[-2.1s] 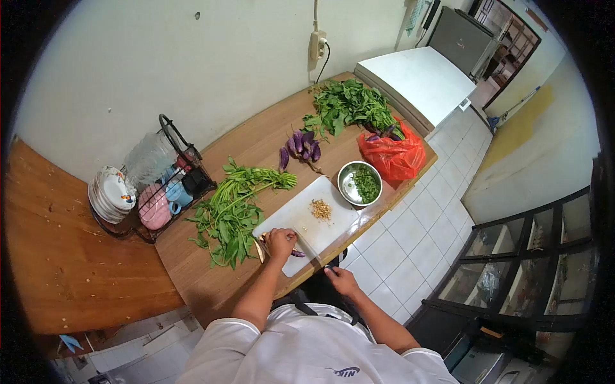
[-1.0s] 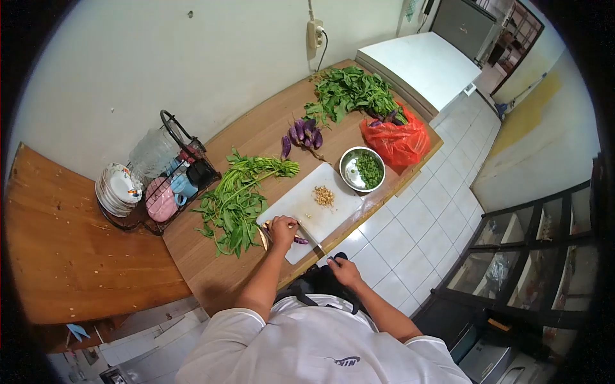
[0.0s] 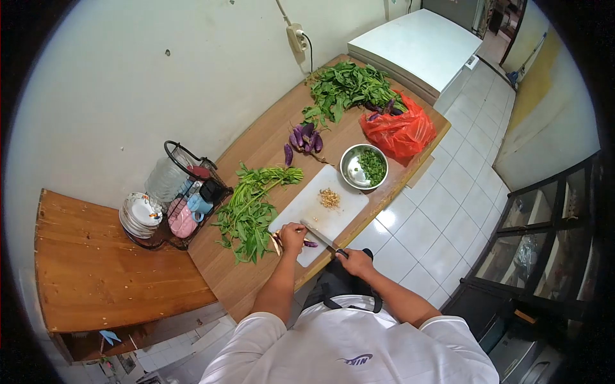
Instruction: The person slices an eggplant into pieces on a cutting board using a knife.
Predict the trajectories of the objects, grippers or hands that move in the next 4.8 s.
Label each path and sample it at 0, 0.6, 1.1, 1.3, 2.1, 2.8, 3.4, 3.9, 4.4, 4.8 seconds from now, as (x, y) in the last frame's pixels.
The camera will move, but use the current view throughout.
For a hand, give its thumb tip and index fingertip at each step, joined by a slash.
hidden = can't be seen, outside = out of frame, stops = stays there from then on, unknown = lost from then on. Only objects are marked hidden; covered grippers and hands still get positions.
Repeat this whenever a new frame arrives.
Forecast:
kitchen knife with black handle: (327, 241) (322, 242) (318, 236) (322, 238) (325, 245) (326, 232) (320, 238) (325, 242) (336, 224) (341, 224)
thin eggplant strip: (301, 228) (300, 230) (299, 228) (299, 230) (301, 229) (300, 229) (294, 224) (303, 220) (288, 229) hidden
left hand: (306, 230)/(303, 227) (305, 229)/(303, 228) (304, 230)/(302, 229) (306, 229)/(303, 228) (305, 228)/(304, 228) (306, 228)/(303, 228) (300, 226)/(295, 221) (312, 219)/(308, 219) (298, 225)/(294, 226) (315, 210)/(297, 198)
right hand: (336, 253)/(345, 255) (336, 257)/(344, 261) (328, 249)/(336, 252) (332, 252)/(338, 257) (339, 258)/(346, 266) (335, 246)/(342, 247) (333, 251)/(340, 258) (338, 254)/(344, 257) (346, 237)/(352, 243) (350, 238)/(358, 237)

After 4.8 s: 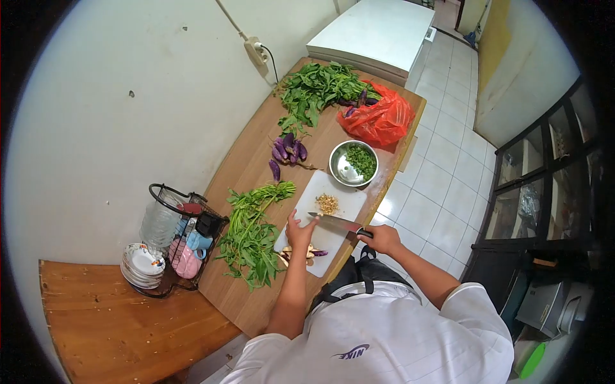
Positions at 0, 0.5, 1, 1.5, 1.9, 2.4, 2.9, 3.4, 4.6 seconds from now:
kitchen knife with black handle: (346, 226) (354, 232) (349, 239) (343, 225) (341, 235) (330, 248) (338, 251) (338, 251) (317, 234)
left hand: (317, 219)/(296, 211) (326, 213)/(306, 198) (302, 216)/(296, 214) (289, 252)/(286, 253) (290, 254)/(287, 255) (314, 261)/(311, 251) (306, 260)/(301, 249) (309, 254)/(309, 252) (295, 243)/(291, 238)
right hand: (359, 238)/(366, 234) (366, 247)/(373, 246) (364, 253)/(372, 253) (354, 238)/(361, 239) (354, 243)/(361, 258) (343, 258)/(351, 270) (353, 267)/(361, 279) (352, 265)/(360, 277) (335, 244)/(343, 259)

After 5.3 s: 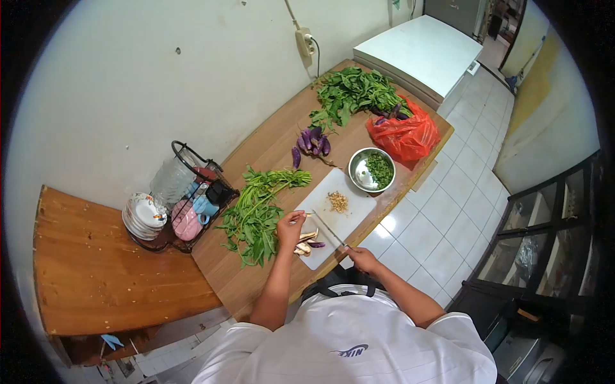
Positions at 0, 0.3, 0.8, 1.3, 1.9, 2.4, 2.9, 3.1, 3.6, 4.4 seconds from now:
kitchen knife with black handle: (333, 234) (357, 231) (342, 238) (337, 240) (336, 237) (331, 233) (337, 237) (333, 238) stops
thin eggplant strip: (305, 215) (322, 215) (314, 217) (313, 216) (312, 218) (308, 216) stops
left hand: (304, 215)/(302, 212) (323, 215)/(322, 213) (316, 219)/(314, 214) (317, 216)/(315, 215) (316, 217)/(314, 213) (313, 216)/(311, 215) (313, 218)/(311, 215) stops
right hand: (345, 248)/(344, 258) (367, 247)/(371, 261) (352, 255)/(356, 265) (346, 253)/(352, 262) (346, 250)/(350, 258) (339, 246)/(345, 250) (345, 250)/(348, 256) (341, 249)/(346, 256) stops

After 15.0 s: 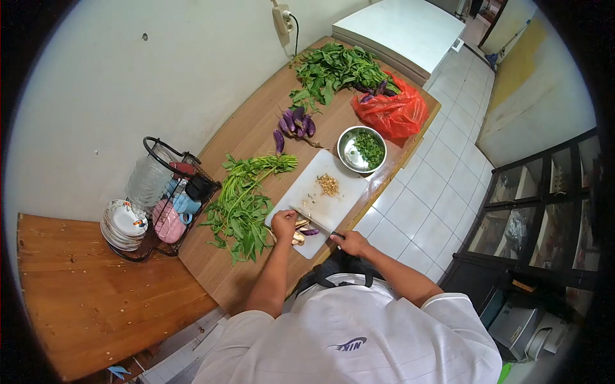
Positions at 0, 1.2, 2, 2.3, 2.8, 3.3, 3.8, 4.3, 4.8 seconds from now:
right hand: (331, 236)/(336, 238) (326, 231)/(334, 234) (322, 231)/(330, 233) (329, 234)/(337, 238) (332, 239)/(337, 243) (323, 236)/(331, 237) (330, 237)/(336, 242) (330, 240)/(334, 246) (331, 237)/(338, 251)

